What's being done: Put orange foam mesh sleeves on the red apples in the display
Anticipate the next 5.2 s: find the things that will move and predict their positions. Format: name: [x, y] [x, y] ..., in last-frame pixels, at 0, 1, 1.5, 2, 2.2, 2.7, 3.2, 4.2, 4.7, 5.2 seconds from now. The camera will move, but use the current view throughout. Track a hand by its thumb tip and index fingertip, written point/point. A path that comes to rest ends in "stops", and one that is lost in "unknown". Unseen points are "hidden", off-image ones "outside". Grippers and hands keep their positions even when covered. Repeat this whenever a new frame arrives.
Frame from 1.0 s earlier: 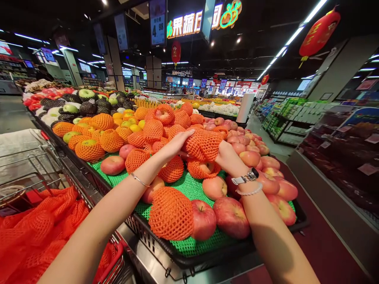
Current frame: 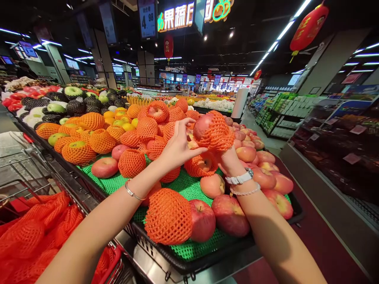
red apple in orange foam mesh sleeve: [213, 132] [209, 135] [208, 132] [202, 144] [204, 141] [198, 140] [195, 138] [189, 128] [134, 106] hidden
left hand: [208, 150]/[197, 123] [203, 139]/[193, 136] [194, 129]/[184, 132] [201, 134]/[193, 133] [199, 129]/[194, 130] [189, 126]/[197, 128] [191, 124]/[182, 122] [186, 124]/[183, 119] [141, 106]/[122, 99] unknown
right hand: [212, 134]/[208, 128] [211, 133]/[203, 133] [207, 137]/[205, 132] [198, 150]/[198, 151] [213, 143]/[214, 145] [207, 150]/[204, 131] [194, 154]/[200, 123] [201, 140]/[207, 119] [204, 138]/[205, 127] [204, 139]/[201, 134]

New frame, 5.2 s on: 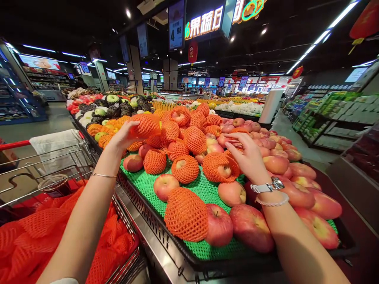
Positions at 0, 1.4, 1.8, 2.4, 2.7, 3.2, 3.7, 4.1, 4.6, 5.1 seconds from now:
orange foam mesh sleeve: hidden hidden hidden [72, 211] [86, 181] [208, 132] [226, 145] [228, 144] [207, 121] [210, 135]
right hand: [225, 143]/[222, 139] [222, 147]/[219, 143] [216, 152]/[213, 149] [216, 154]/[212, 152] [215, 153]/[211, 152] [239, 137]/[237, 130] [240, 142]/[239, 136] [237, 136]/[237, 131] [213, 152]/[207, 149] [226, 148]/[222, 136]

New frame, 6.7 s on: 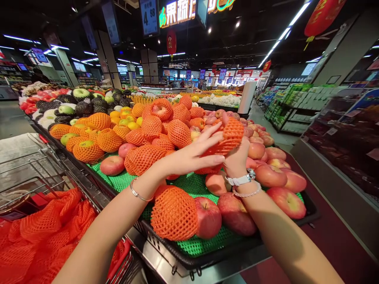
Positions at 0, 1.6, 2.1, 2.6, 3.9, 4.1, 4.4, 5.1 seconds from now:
orange foam mesh sleeve: [226, 140] [201, 151] [202, 150] hidden [206, 141] [203, 140] [202, 143] [197, 146]
red apple: [127, 151] [125, 147] [116, 145] [186, 100] [200, 146] [199, 144] [204, 143] [200, 147]
left hand: [227, 164]/[237, 141] [132, 151]/[129, 140] [120, 145]/[108, 132] [173, 92]/[178, 95] [203, 136]/[199, 133] [196, 131]/[200, 133] [197, 134]/[200, 136] [195, 130]/[189, 132]
right hand: [217, 134]/[217, 133] [204, 155]/[197, 155] [206, 153]/[204, 154] unknown

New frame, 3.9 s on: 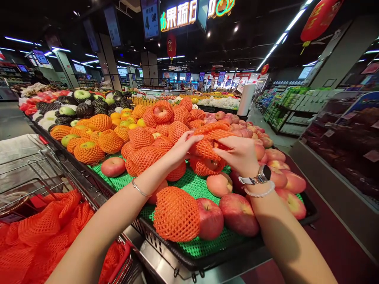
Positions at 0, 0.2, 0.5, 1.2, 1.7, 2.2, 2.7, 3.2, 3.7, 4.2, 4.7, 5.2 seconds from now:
orange foam mesh sleeve: [208, 142] [206, 140] [205, 143] [201, 147] [213, 133] [211, 134] [220, 132] [210, 138] [205, 140] [204, 140] [215, 134] [221, 134]
red apple: [203, 147] [202, 145] [206, 144] [203, 147] [213, 135] [211, 135] [219, 133] [210, 138] [205, 140] [204, 141] [214, 135] [220, 134]
left hand: [205, 137]/[201, 134] [198, 132]/[201, 134] [200, 135]/[202, 137] [197, 131]/[192, 133] [201, 128]/[196, 136] [202, 134]/[193, 130] [213, 155]/[205, 147] [208, 145]/[194, 132] [212, 155]/[203, 137] [207, 138]/[204, 135] [184, 128]/[181, 124] [140, 151]/[148, 138]
right hand: [214, 145]/[218, 151] [212, 142]/[210, 138] [211, 151]/[209, 131] [205, 157]/[201, 134] [211, 145]/[223, 123] [217, 133]/[215, 125] [221, 134]/[220, 124] [217, 134]/[213, 131] [227, 135]/[221, 132] [209, 144]/[214, 119] [227, 126]/[218, 125] unknown

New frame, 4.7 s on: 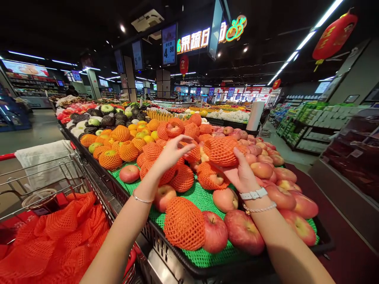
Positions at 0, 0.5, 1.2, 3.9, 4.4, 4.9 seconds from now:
orange foam mesh sleeve: [223, 151] [230, 151] [240, 151] hidden [229, 169] [229, 169]
red apple: [222, 151] [229, 152] [238, 152] hidden [229, 169] [229, 169]
yellowish-red apple: hidden hidden hidden [158, 137] [145, 132] [146, 131]
left hand: [195, 145]/[192, 141] [154, 161]/[162, 150] [154, 143]/[145, 137] [157, 133]/[157, 135] [140, 130]/[144, 130] [140, 128]/[145, 127]

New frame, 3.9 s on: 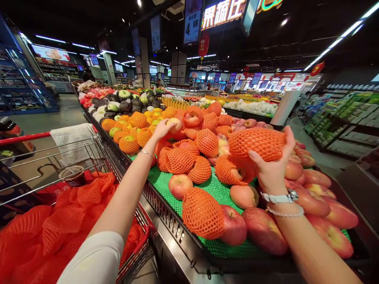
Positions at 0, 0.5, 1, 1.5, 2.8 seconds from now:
yellowish-red apple: [174, 125] [162, 119] [163, 118] [187, 138] [187, 141]
left hand: [174, 121]/[173, 123] [156, 116]/[161, 117] [157, 114]/[161, 113] [186, 133]/[188, 132] [151, 126]/[152, 115]

